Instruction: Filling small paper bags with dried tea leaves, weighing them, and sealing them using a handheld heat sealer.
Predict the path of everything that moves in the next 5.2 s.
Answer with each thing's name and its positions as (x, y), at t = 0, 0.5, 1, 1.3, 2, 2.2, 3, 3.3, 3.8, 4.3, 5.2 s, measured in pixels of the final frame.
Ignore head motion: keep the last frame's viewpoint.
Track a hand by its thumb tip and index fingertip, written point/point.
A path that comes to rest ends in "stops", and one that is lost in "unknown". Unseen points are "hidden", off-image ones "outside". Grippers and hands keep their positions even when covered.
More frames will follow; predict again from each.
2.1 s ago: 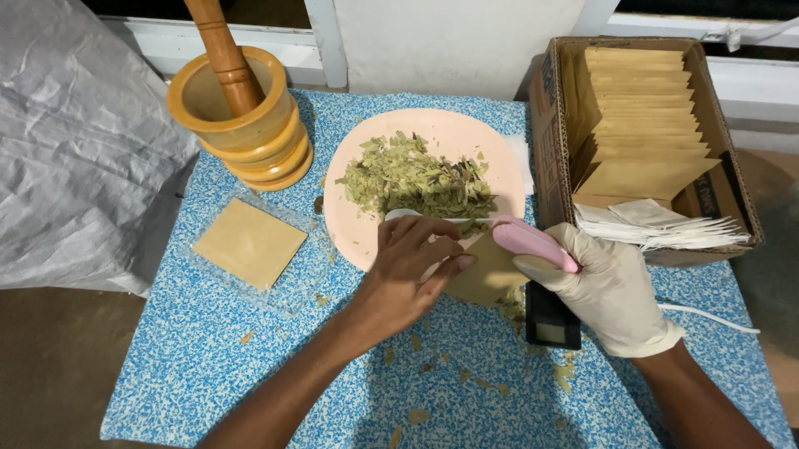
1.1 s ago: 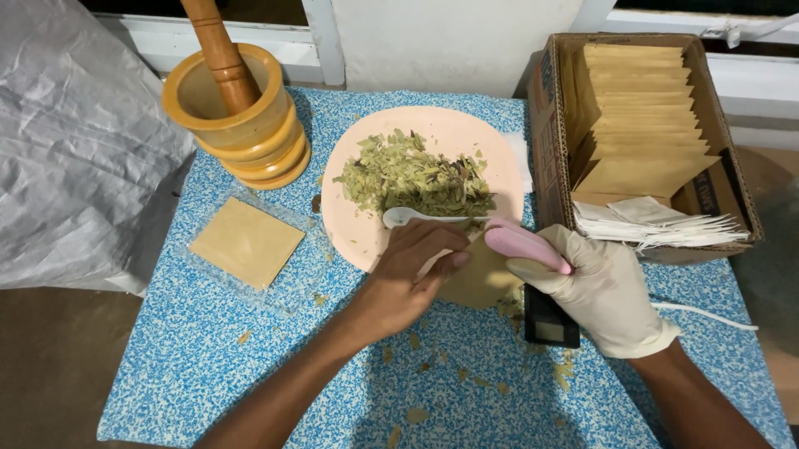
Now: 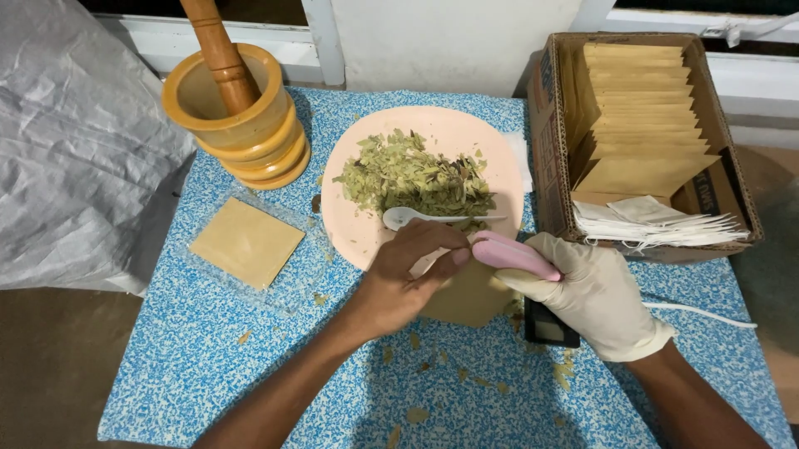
pink handheld heat sealer: (527, 259) (527, 261) (547, 245) (552, 240) stops
brown paper packet: (467, 291) (467, 291) (486, 269) (491, 263) stops
left hand: (463, 262)/(468, 255) (463, 261)/(469, 257) (466, 265)/(463, 257) (467, 267)/(459, 257) (468, 274)/(447, 258) (469, 276)/(449, 258) (462, 271)/(457, 259) (462, 267)/(461, 255) (458, 267)/(459, 262) (454, 271)/(459, 254) (459, 269)/(470, 268)
right hand: (502, 282)/(553, 283) (502, 282)/(530, 278) (529, 257)/(530, 250) (533, 254)/(527, 234) (533, 248)/(528, 229) (533, 248)/(534, 240) (533, 246)/(531, 243) (536, 250)/(530, 231) (533, 249)/(529, 234) (535, 249)/(534, 240) (535, 249)/(531, 234)

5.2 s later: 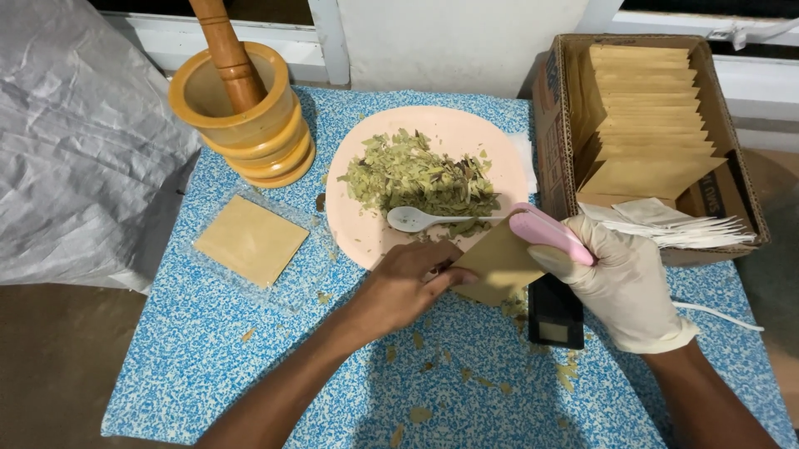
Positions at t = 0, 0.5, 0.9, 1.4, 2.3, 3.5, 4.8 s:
pink handheld heat sealer: (559, 238) (559, 239) (561, 239) (558, 240) (541, 249) (637, 300) (690, 334)
brown paper packet: (496, 264) (496, 265) (497, 265) (496, 265) (484, 277) (485, 245) (472, 235)
left hand: (463, 269)/(473, 268) (461, 270)/(473, 263) (464, 276)/(474, 270) (468, 267)/(469, 260) (468, 264)/(468, 260) (452, 241)/(452, 244) (439, 228)/(441, 223)
right hand: (539, 249)/(535, 235) (538, 249)/(532, 230) (538, 249)/(531, 219) (537, 250)/(531, 232) (524, 254)/(528, 260) (607, 325)/(611, 253) (558, 310)/(571, 236)

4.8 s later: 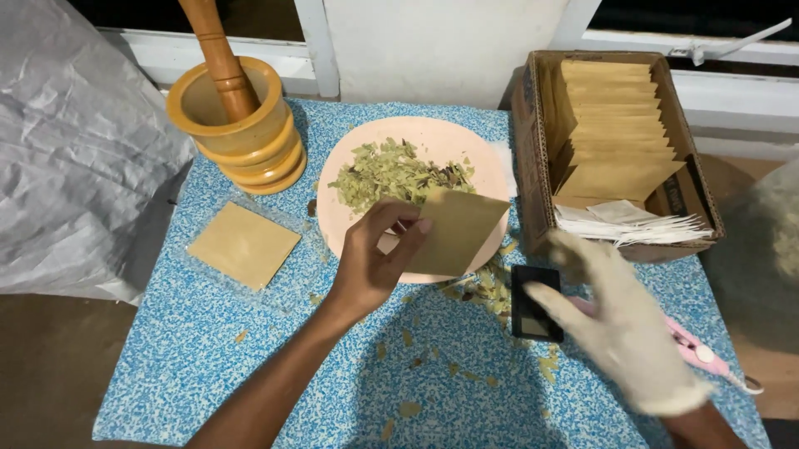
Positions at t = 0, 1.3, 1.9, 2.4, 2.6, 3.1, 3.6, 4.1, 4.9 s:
brown paper packet: (454, 232) (507, 196) (630, 158) (621, 179) (616, 181) (614, 182) (638, 171) (630, 178) (633, 169)
left hand: (423, 226)/(426, 221) (463, 204)/(474, 207) (600, 142)/(599, 141) (589, 153)/(591, 154) (584, 145)/(597, 146) (596, 142)/(614, 136) (608, 141)/(647, 147) (583, 166)/(641, 154) (585, 174)/(630, 160)
right hand: (535, 301)/(546, 232) (546, 189)/(583, 88) (680, 134)/(669, 141) (645, 170)/(642, 173) (630, 181)/(629, 189) (624, 172)/(630, 171) (610, 206)/(606, 208) (606, 207)/(613, 218) (608, 197)/(620, 214)

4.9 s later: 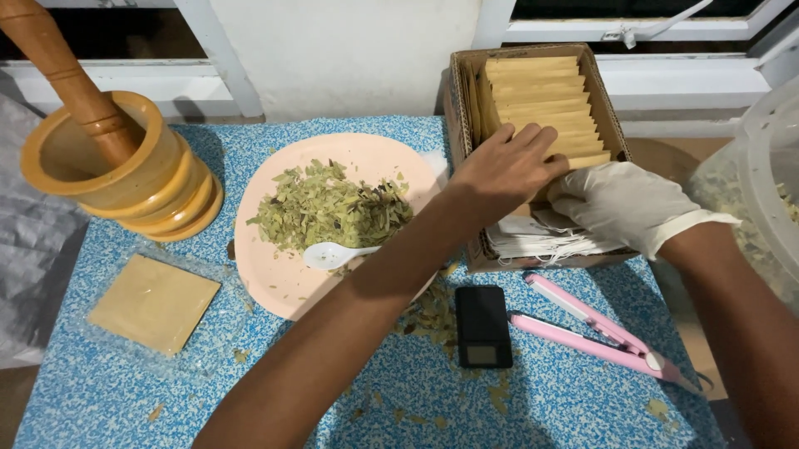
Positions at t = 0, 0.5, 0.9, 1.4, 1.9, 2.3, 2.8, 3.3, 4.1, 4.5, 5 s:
white drawstring tea bag: hidden hidden (561, 219) (564, 225) (566, 226) (594, 192) (444, 247) (348, 303) (357, 327) (369, 313) (364, 323)
left hand: (521, 179)/(562, 161) (510, 178)/(548, 158) (520, 180)/(552, 159) (554, 204)/(557, 202) (530, 205)/(547, 208) (570, 200)/(566, 186) (425, 240)/(424, 254) (350, 291)/(350, 284) (340, 296)/(352, 295) (341, 302)/(354, 294) (352, 306)/(359, 278)
right hand: (539, 207)/(556, 222) (562, 186)/(573, 185) (567, 195)/(569, 196) (575, 227)/(582, 240) (594, 218)/(588, 226) (593, 167)/(596, 196) (462, 225)/(455, 226) (357, 300)/(358, 293) (358, 322)/(368, 340) (373, 303)/(380, 284) (348, 318)/(353, 305)

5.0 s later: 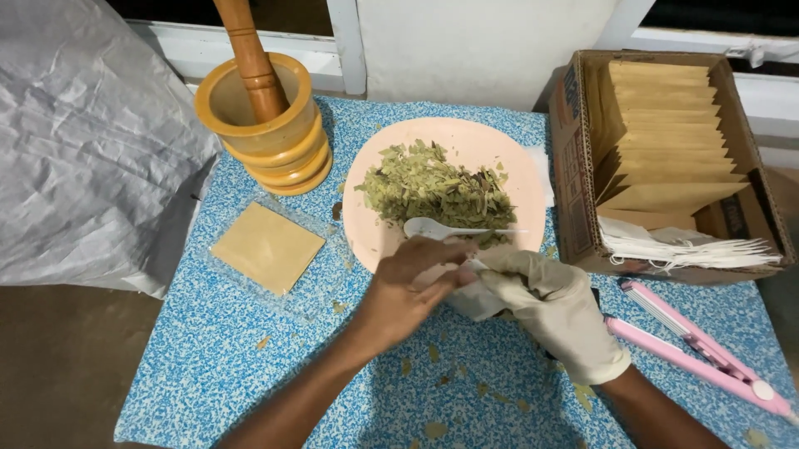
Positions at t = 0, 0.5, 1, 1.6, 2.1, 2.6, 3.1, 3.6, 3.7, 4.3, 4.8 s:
white drawstring tea bag: (474, 292) (467, 282) (469, 293) (473, 304) (466, 298) (471, 289) (475, 286) (481, 292) (481, 292) (480, 293) (484, 275)
left hand: (461, 275)/(473, 250) (460, 269)/(457, 256) (466, 273)/(472, 261) (470, 286)/(477, 283) (463, 273)/(468, 263) (459, 271)/(461, 257) (462, 275)/(467, 260) (468, 287)/(469, 278) (466, 289)/(468, 279) (464, 284)/(470, 275) (460, 275)/(462, 266)
right hand: (464, 283)/(468, 273) (483, 276)/(479, 262) (464, 277)/(464, 262) (472, 275)/(474, 275) (480, 287)/(484, 284) (474, 276)/(478, 258) (480, 276)/(489, 255) (474, 281)/(484, 263) (473, 280)/(485, 262) (474, 281)/(486, 265) (620, 321)/(615, 295)

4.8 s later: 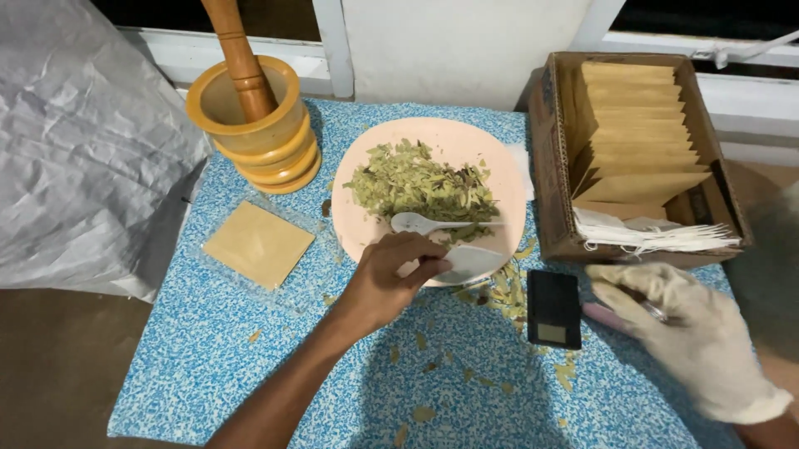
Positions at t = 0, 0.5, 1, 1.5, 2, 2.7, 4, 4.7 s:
pink handheld heat sealer: (643, 321) (655, 324) (659, 323) (550, 253) (507, 249) (509, 270) stops
white drawstring tea bag: (467, 263) (468, 265) (470, 263) (456, 250) (463, 259) (458, 283) (457, 287) (457, 290)
left hand: (444, 263)/(446, 255) (446, 266)/(447, 257) (444, 264)/(447, 252) (436, 256)/(438, 242) (442, 266)/(443, 257) (456, 282)/(459, 270) (456, 284)/(460, 273) (457, 284)/(462, 275)
right hand: (595, 302)/(591, 279) (613, 341)/(643, 270) (666, 310)/(643, 284) (530, 268)/(546, 232) (484, 292)/(490, 218) (478, 300)/(475, 249) (477, 301)/(488, 269) (476, 297)/(502, 281)

